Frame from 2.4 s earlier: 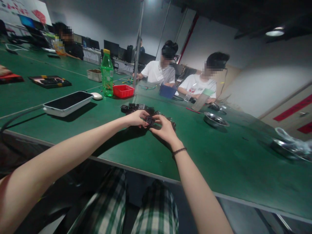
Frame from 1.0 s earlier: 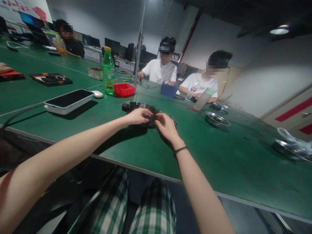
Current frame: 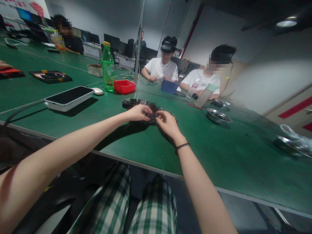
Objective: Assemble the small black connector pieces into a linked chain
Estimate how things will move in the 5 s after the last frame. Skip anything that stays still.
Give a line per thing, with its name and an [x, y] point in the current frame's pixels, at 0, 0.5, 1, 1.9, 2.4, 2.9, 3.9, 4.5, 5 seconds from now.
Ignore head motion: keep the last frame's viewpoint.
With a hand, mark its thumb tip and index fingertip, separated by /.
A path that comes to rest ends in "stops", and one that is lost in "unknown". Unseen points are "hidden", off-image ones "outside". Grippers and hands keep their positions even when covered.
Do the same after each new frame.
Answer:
right hand: [157, 118]/[155, 113] [157, 119]/[156, 116] [157, 120]/[157, 119] stops

